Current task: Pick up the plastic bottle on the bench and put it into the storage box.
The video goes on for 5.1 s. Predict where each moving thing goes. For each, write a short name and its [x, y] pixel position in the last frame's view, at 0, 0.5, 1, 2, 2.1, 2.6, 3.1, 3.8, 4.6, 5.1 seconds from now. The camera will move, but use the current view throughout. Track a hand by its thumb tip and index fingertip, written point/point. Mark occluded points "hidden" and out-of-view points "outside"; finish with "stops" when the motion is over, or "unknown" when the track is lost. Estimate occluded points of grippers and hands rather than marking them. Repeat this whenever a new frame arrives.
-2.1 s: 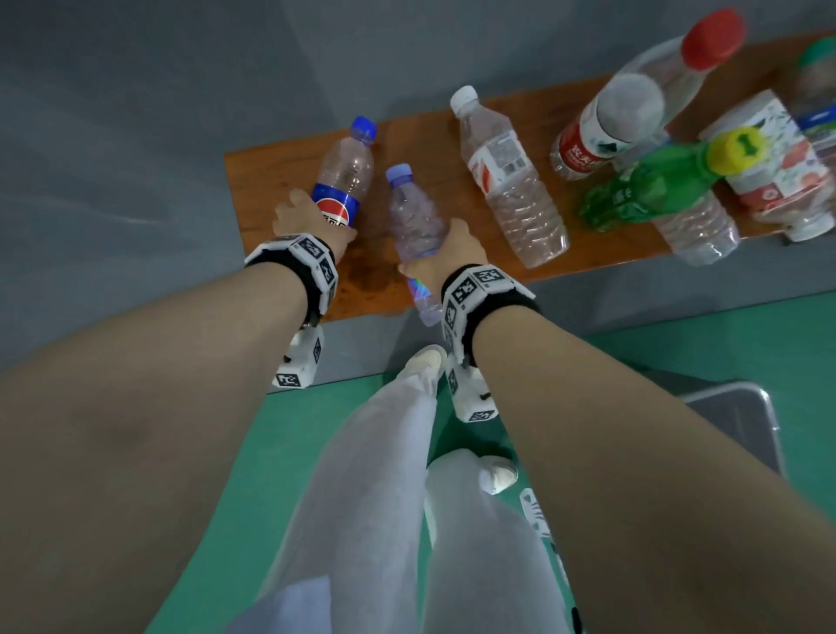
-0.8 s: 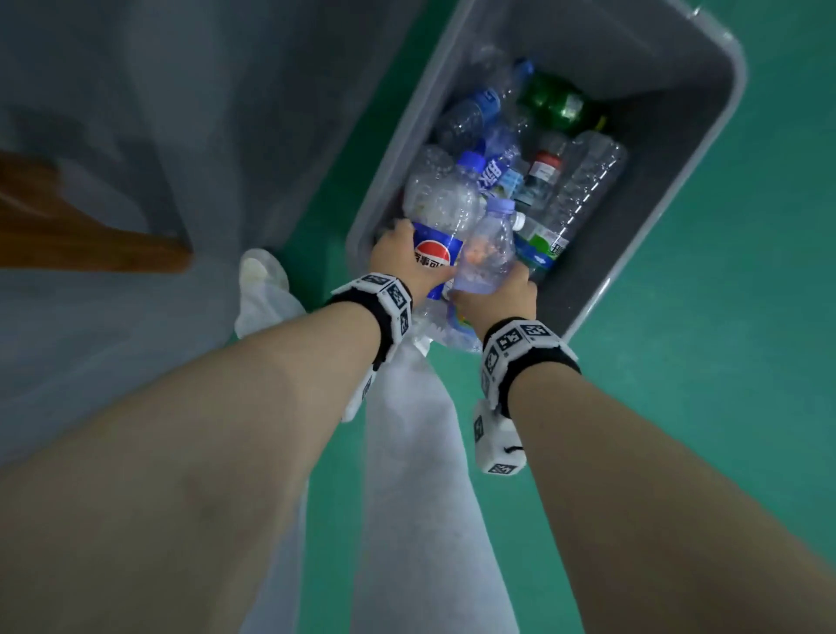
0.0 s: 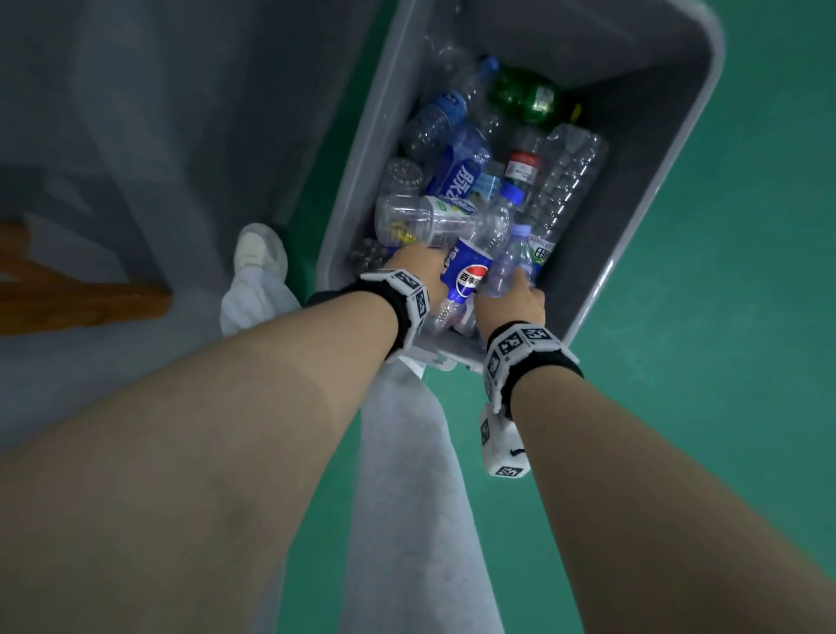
clear bottle with purple cap: [511, 265] [545, 306] stops
clear bottle with white cap and white-red label: outside outside outside outside outside [163, 122] [464, 124] [548, 63] [540, 86] [517, 80]
green soda bottle with yellow cap: outside outside outside outside outside [276, 116] [579, 176] [589, 75] [570, 80] [600, 31]
left hand: [439, 272]/[438, 272] [173, 120]/[195, 138] outside outside outside [213, 136]/[183, 183] [497, 186]/[439, 183] [560, 80]/[527, 56] [534, 71]/[533, 66] [536, 52]/[520, 66]
right hand: [486, 295]/[510, 271] [246, 176]/[277, 131] outside outside outside [269, 194]/[330, 136] [512, 204]/[560, 202] [569, 74]/[563, 145] [528, 102]/[522, 125] [529, 99]/[536, 119]

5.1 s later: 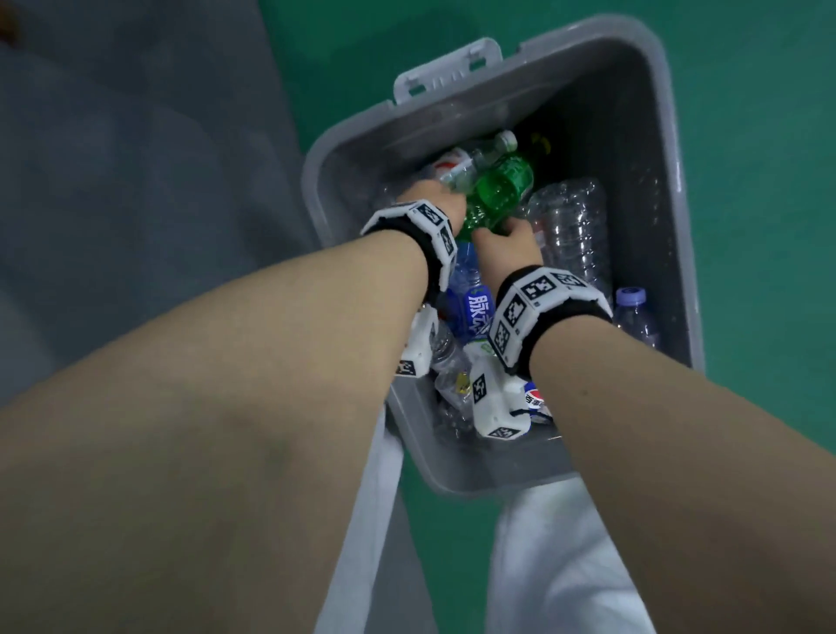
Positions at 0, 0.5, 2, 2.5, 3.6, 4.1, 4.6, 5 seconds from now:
red-capped water bottle with red-white label: outside outside outside outside [423, 246] [415, 234] [410, 231] [400, 244]
green-capped water bottle with blue-green label: outside outside outside outside [496, 238] [471, 225] [456, 222] [445, 225]
left hand: [455, 196]/[451, 202] [344, 235]/[361, 247] outside outside [494, 266]/[415, 253] [447, 240]/[403, 241] [419, 250]/[417, 259] [414, 264]/[406, 267]
right hand: [480, 233]/[500, 223] [357, 269]/[389, 237] outside outside [489, 323]/[512, 268] [483, 279]/[504, 230] [459, 262]/[494, 211] [445, 253]/[473, 235]

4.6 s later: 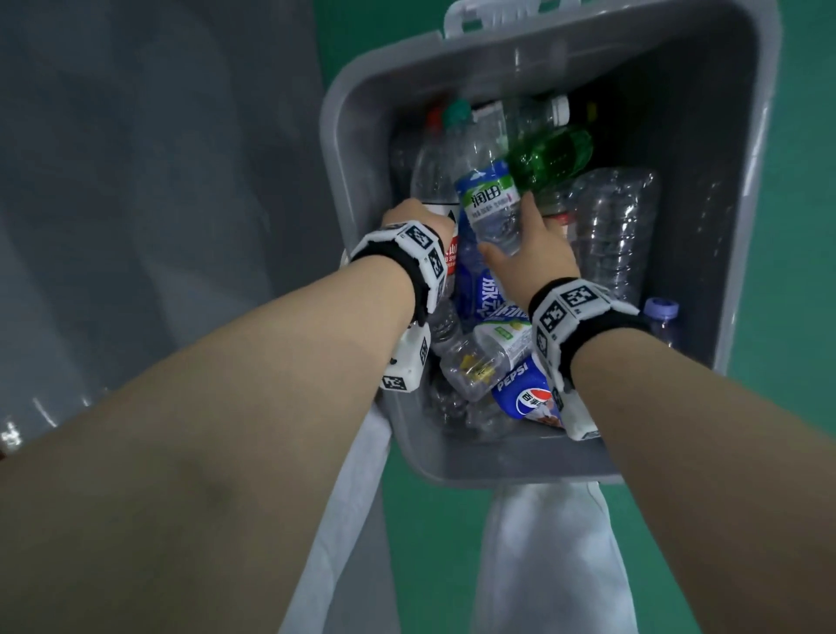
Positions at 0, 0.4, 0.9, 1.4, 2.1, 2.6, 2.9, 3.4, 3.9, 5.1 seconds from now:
red-capped water bottle with red-white label: [436, 196] [422, 208] [422, 240] stops
green-capped water bottle with blue-green label: [487, 193] [474, 196] [461, 201] stops
white-capped bottle with floral label: outside outside outside outside outside outside outside [400, 95] [574, 114] [558, 124]
green-capped water bottle with blue-green label: outside outside outside outside outside outside outside [507, 89] [635, 141] [645, 76]
left hand: [442, 220]/[439, 230] [433, 233]/[423, 235] [412, 211]/[429, 231] outside outside outside outside [458, 188]/[450, 80] [597, 191]/[609, 124] [305, 93]/[341, 108]
right hand: [484, 240]/[531, 189] [469, 227]/[502, 211] [453, 219]/[474, 209] outside outside outside outside [444, 216]/[524, 164] [594, 200]/[637, 211] [382, 105]/[418, 79]

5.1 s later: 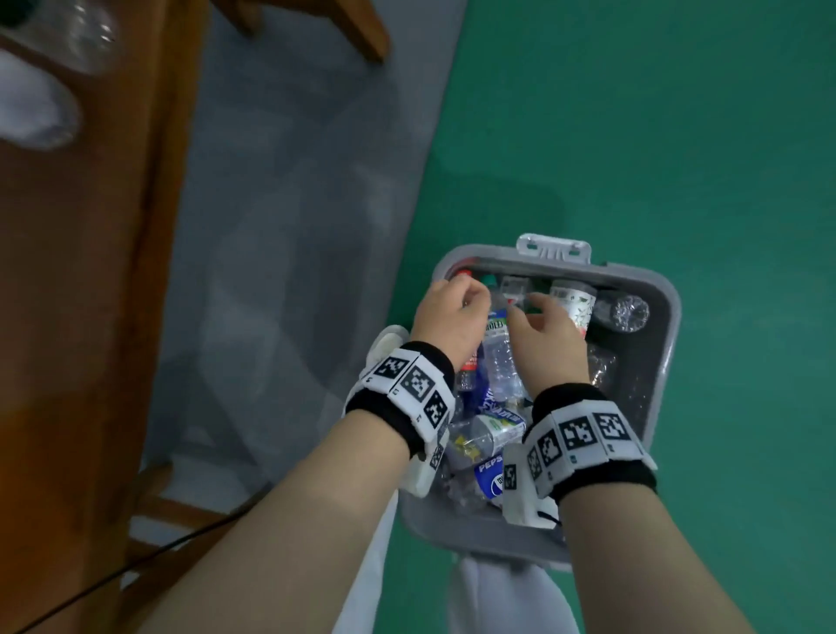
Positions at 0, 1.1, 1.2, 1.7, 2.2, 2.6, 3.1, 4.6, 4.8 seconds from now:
red-capped water bottle with red-white label: [33, 102] outside outside [103, 145] [472, 323] [470, 331] [459, 324] [455, 346] [455, 346]
white-capped bottle with dark green label: [59, 29] outside outside [284, 106] [531, 352] [526, 337] [522, 327] stops
left hand: [483, 288]/[489, 294] outside outside [148, 139]/[116, 178] [508, 360]/[452, 341] [491, 362]/[458, 347] [476, 374]/[473, 353] [54, 59]/[41, 69] outside
right hand: [512, 303]/[522, 290] outside outside [215, 174]/[259, 119] [501, 386]/[535, 376] [509, 368]/[559, 334] [523, 389]/[528, 341] outside outside

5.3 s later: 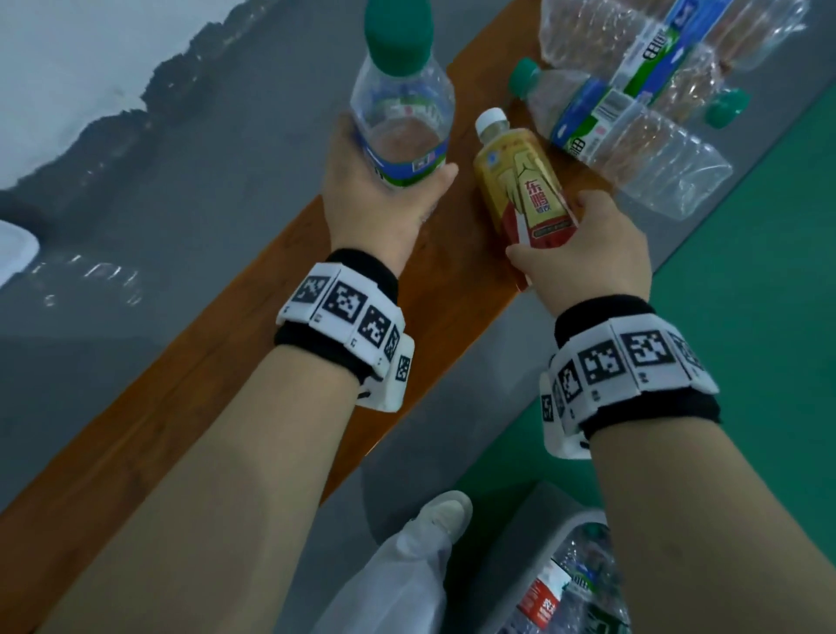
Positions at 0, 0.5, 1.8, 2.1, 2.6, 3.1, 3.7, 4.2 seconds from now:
green-capped water bottle with blue-green label: [402, 124] [616, 518] outside outside hidden hidden hidden hidden
drink bottle with yellow-red label: [526, 193] [627, 536] outside outside outside outside stops
green-capped water bottle with blue-green label: [620, 137] [620, 137] [620, 137] [620, 137] [620, 137] [620, 137] [605, 141] [591, 174]
green-capped water bottle with blue-green label: [640, 55] [640, 55] [640, 55] [640, 55] [640, 55] [640, 55] [634, 51] [613, 91]
left hand: [460, 167]/[398, 119] [663, 587]/[638, 516] outside outside [745, 521]/[723, 533] [678, 237]/[650, 236] [638, 118]/[570, 147] [626, 153]/[555, 184]
right hand: [510, 241]/[570, 198] [609, 608]/[653, 554] outside outside [755, 572]/[746, 556] [812, 251]/[806, 236] [681, 83]/[707, 28] [635, 136]/[683, 104]

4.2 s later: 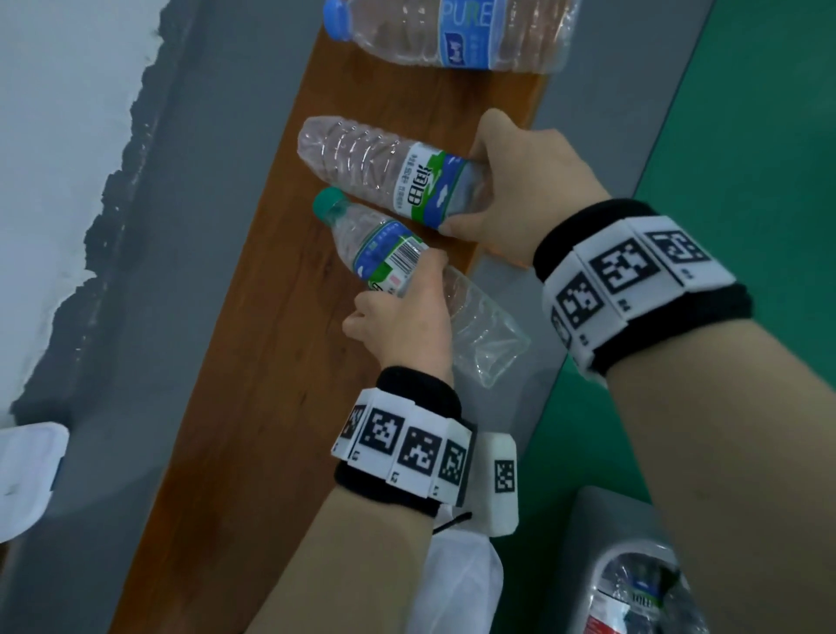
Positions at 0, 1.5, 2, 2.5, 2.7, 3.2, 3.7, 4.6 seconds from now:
green-capped water bottle with blue-green label: [418, 281] outside outside outside outside outside stops
green-capped water bottle with blue-green label: [408, 177] outside outside outside outside outside stops
blue-capped PURE water bottle: [457, 31] [457, 31] [457, 31] [457, 31] [457, 31] [457, 31] [457, 31] [473, 53]
left hand: [443, 246]/[400, 286] outside outside outside outside outside [599, 413]/[591, 406] [501, 93]/[462, 12]
right hand: [443, 225]/[482, 166] outside outside outside outside outside [625, 469]/[611, 443] [527, 83]/[627, 3]

